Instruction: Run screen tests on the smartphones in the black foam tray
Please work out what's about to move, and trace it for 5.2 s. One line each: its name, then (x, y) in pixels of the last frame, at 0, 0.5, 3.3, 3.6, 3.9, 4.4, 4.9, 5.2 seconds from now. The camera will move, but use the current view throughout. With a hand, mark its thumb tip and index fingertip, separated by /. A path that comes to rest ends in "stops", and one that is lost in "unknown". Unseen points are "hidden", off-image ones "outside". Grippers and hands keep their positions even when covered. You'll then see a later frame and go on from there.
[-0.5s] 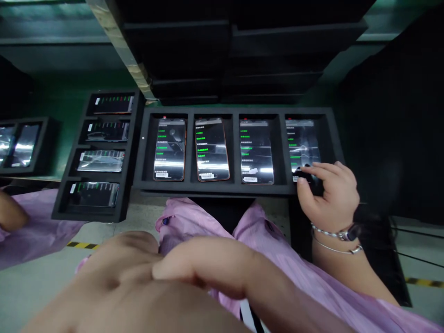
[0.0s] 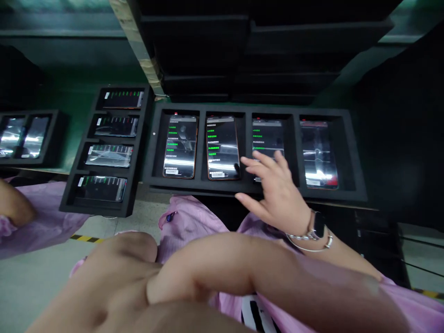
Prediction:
right hand: (238, 193)/(243, 167) (235, 200)/(240, 166) (310, 157)/(304, 153) unknown

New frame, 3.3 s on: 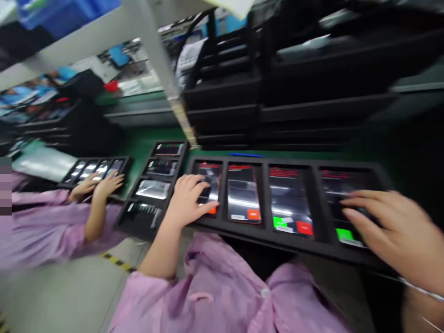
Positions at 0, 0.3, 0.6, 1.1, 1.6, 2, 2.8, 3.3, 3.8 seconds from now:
orange-edged smartphone: (345, 203) (345, 203) (345, 203) (345, 203) (345, 203) (345, 203) (345, 203) (345, 203) (363, 203)
left hand: (214, 202)/(208, 190) (219, 207)/(212, 190) (222, 205)/(216, 190) (211, 217)/(205, 198) (199, 215)/(198, 201) (236, 224)/(234, 205) (202, 216)/(196, 200) (199, 199)/(193, 186) (199, 174)/(202, 166)

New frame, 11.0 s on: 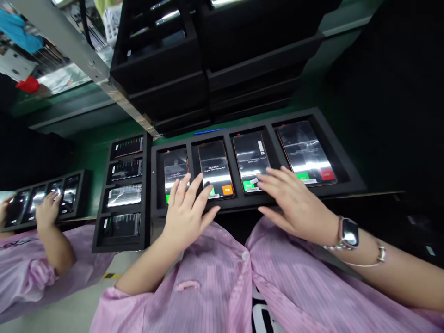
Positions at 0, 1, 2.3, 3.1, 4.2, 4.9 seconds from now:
left hand: (215, 203)/(210, 186) (186, 213)/(173, 196) (212, 192)/(196, 167) (178, 173)/(169, 155) (181, 132)/(178, 127) (175, 194)/(164, 177)
right hand: (260, 204)/(255, 181) (290, 204)/(286, 177) (278, 189)/(283, 163) (285, 119)/(286, 113) (319, 137)/(302, 134) (315, 174)/(306, 167)

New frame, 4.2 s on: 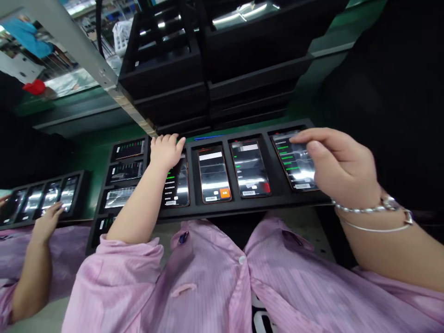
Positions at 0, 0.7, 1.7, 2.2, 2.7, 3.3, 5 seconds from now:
left hand: (182, 137)/(180, 132) (174, 196)/(165, 179) (179, 199)/(167, 183) unknown
right hand: (309, 145)/(294, 141) (308, 179)/(300, 173) (242, 195)/(235, 177) unknown

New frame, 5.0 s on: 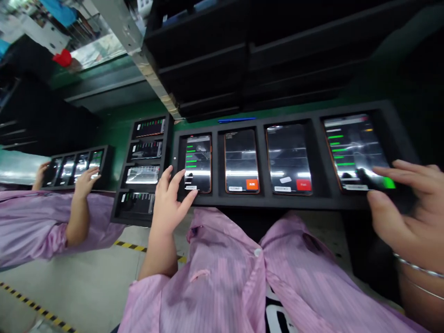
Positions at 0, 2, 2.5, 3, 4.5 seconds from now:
black foam tray with four slots: (263, 161) (266, 164) (259, 168) (297, 134) (261, 160)
orange-edged smartphone: (198, 164) (178, 160) (186, 173) (192, 131) (196, 158)
orange-edged smartphone: (241, 161) (238, 162) (234, 165) (248, 134) (236, 148)
orange-edged smartphone: (289, 159) (300, 162) (294, 165) (343, 134) (281, 157)
orange-edged smartphone: (357, 153) (396, 157) (383, 143) outside (338, 152)
left hand: (194, 190)/(184, 171) (115, 173)/(132, 161) (164, 203)/(163, 179) (168, 169)/(158, 146) (265, 181)/(269, 155)
right hand: (357, 193)/(374, 171) outside unknown

